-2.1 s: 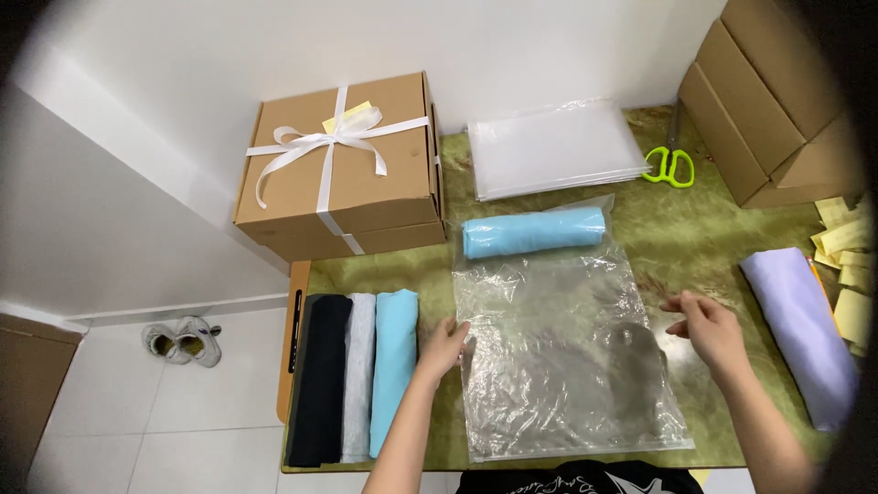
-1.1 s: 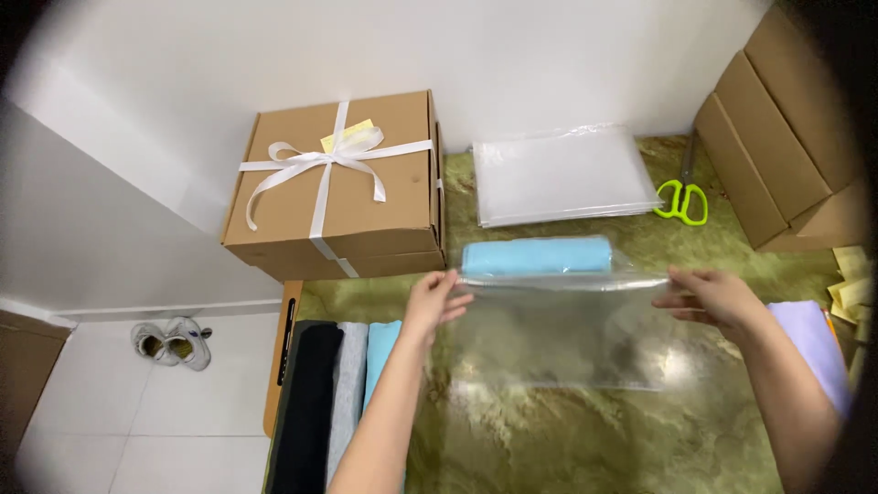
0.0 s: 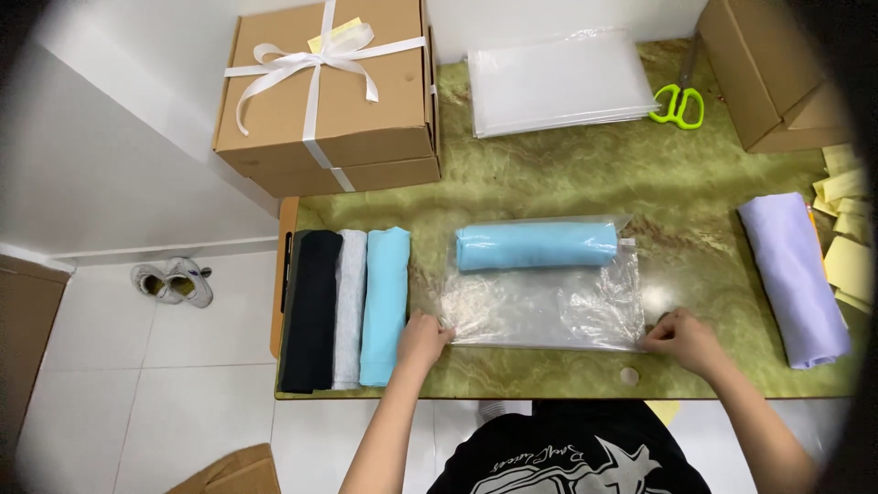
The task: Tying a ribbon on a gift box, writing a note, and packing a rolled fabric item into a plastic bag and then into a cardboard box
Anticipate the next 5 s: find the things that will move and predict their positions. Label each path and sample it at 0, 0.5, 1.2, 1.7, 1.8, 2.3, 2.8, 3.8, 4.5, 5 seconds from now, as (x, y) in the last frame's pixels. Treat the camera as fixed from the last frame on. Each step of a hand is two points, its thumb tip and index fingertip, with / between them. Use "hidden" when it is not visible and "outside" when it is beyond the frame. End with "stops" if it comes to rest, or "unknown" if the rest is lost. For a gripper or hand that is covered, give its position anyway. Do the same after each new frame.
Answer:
clear plastic bag with rolled blue fabric: (540, 272) (544, 272) (548, 280) (548, 297) (548, 297) (548, 296) (548, 292) hidden hidden hidden
left hand: (455, 332)/(433, 345) (460, 235)/(446, 240) (471, 242)/(464, 249) (458, 261)/(459, 268) (456, 260)/(456, 267) (453, 265)/(455, 266) (456, 251)/(458, 257) outside outside outside
right hand: (640, 346)/(649, 350) (622, 229)/(629, 235) (626, 241)/(623, 253) (634, 269)/(629, 278) (638, 269)/(632, 279) (640, 265)/(634, 271) (646, 259)/(639, 269) unknown

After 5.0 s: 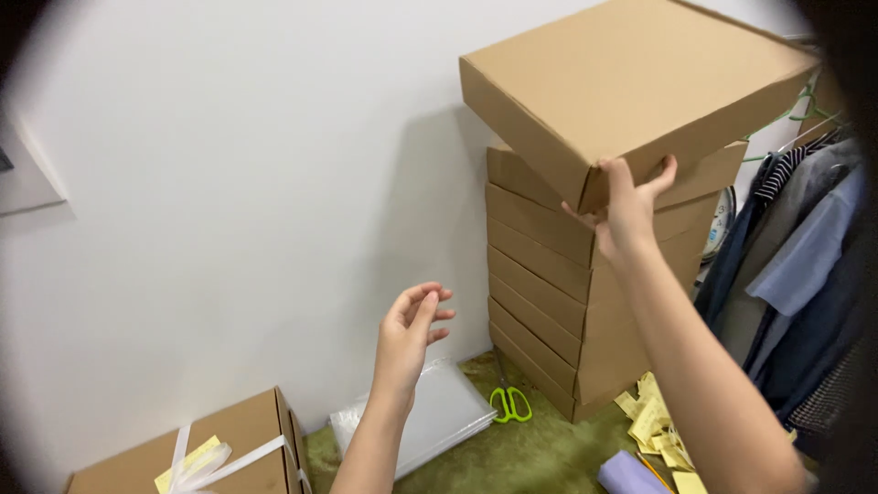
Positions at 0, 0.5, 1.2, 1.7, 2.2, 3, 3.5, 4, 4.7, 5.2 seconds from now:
plain brown cardboard box: (638, 93) (467, 273) (496, 483) (493, 481) (482, 476) (456, 455) stops
left hand: (431, 294)/(440, 290) (403, 397)/(356, 380) outside outside outside outside outside outside outside outside
right hand: (603, 161)/(668, 157) (464, 449)/(534, 369) outside outside (519, 392)/(516, 404) (417, 319)/(412, 319) (535, 429)/(529, 423) outside outside outside

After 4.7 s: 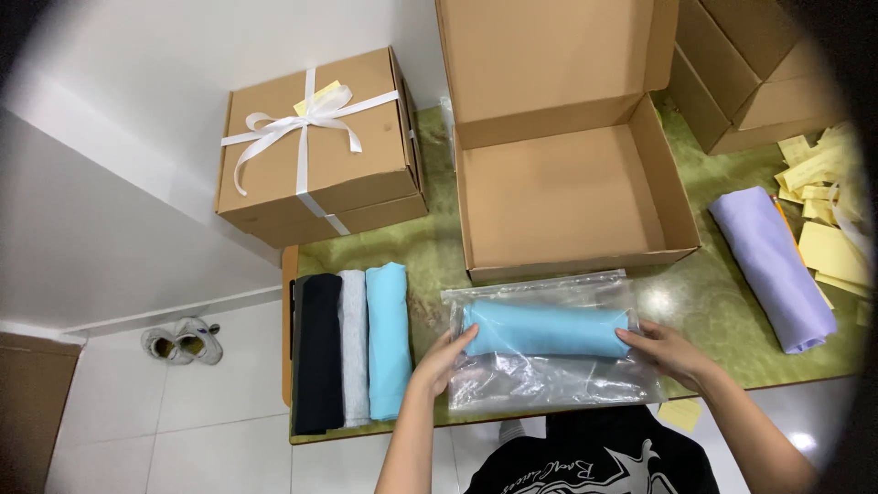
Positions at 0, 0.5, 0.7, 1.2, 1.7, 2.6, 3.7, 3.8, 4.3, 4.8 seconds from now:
clear plastic bag with rolled blue fabric: (547, 338) (570, 299) (582, 269) (579, 198) (560, 206) (552, 198) hidden hidden hidden hidden
plain brown cardboard box: (562, 165) (562, 165) (562, 165) (562, 165) (562, 165) (566, 153) (562, 217) (564, 217) (565, 208) (575, 155)
left hand: (473, 326)/(458, 331) (481, 302)/(468, 283) (489, 272)/(481, 248) (503, 177)/(488, 181) (500, 189)/(482, 197) (438, 169)/(439, 160) (459, 254)/(451, 253) (456, 255)/(451, 253) (438, 229)/(450, 229) (411, 180)/(427, 165)
right hand: (619, 333)/(622, 329) (662, 298)/(648, 284) (679, 266)/(664, 250) (650, 172)/(653, 168) (636, 153)/(640, 145) (691, 87)/(686, 81) (677, 308)/(663, 282) (665, 317)/(659, 271) (721, 256)/(712, 227) (774, 177)/(742, 158)

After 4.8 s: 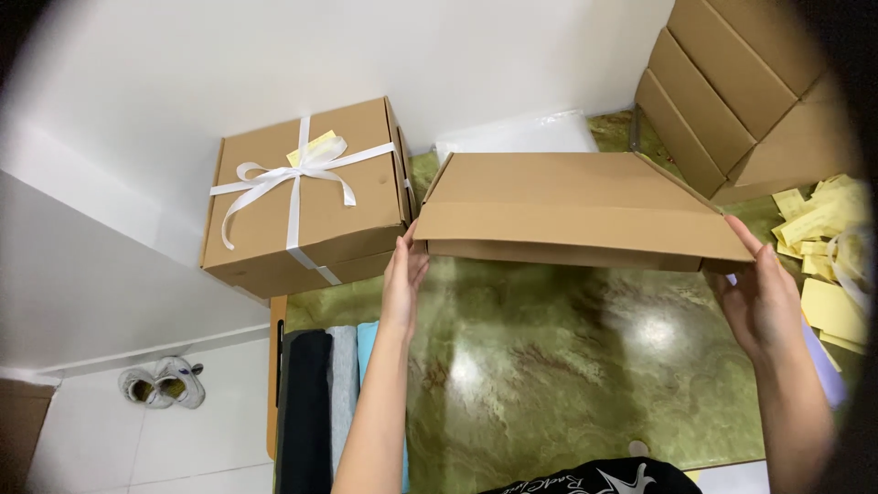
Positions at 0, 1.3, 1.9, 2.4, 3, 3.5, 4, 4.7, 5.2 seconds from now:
plain brown cardboard box: (565, 213) (567, 181) (562, 214) (555, 254) (579, 318) (591, 317) (581, 325) stops
white satin ribbon: (871, 270) (871, 270) (871, 270) (871, 270) (871, 270) (871, 270) (871, 270) outside outside
left hand: (399, 240)/(416, 221) (434, 191)/(409, 176) (419, 238)/(429, 241) (425, 298)/(427, 301) (446, 350)/(451, 353) (548, 352)/(509, 316) (766, 374)/(756, 358) outside/(854, 336) (811, 275)/(818, 295)
right hand: (764, 245)/(730, 221) (691, 201)/(728, 149) (743, 217)/(674, 225) (667, 285)/(651, 284) (713, 362)/(690, 361) (773, 374)/(755, 355) outside outside outside

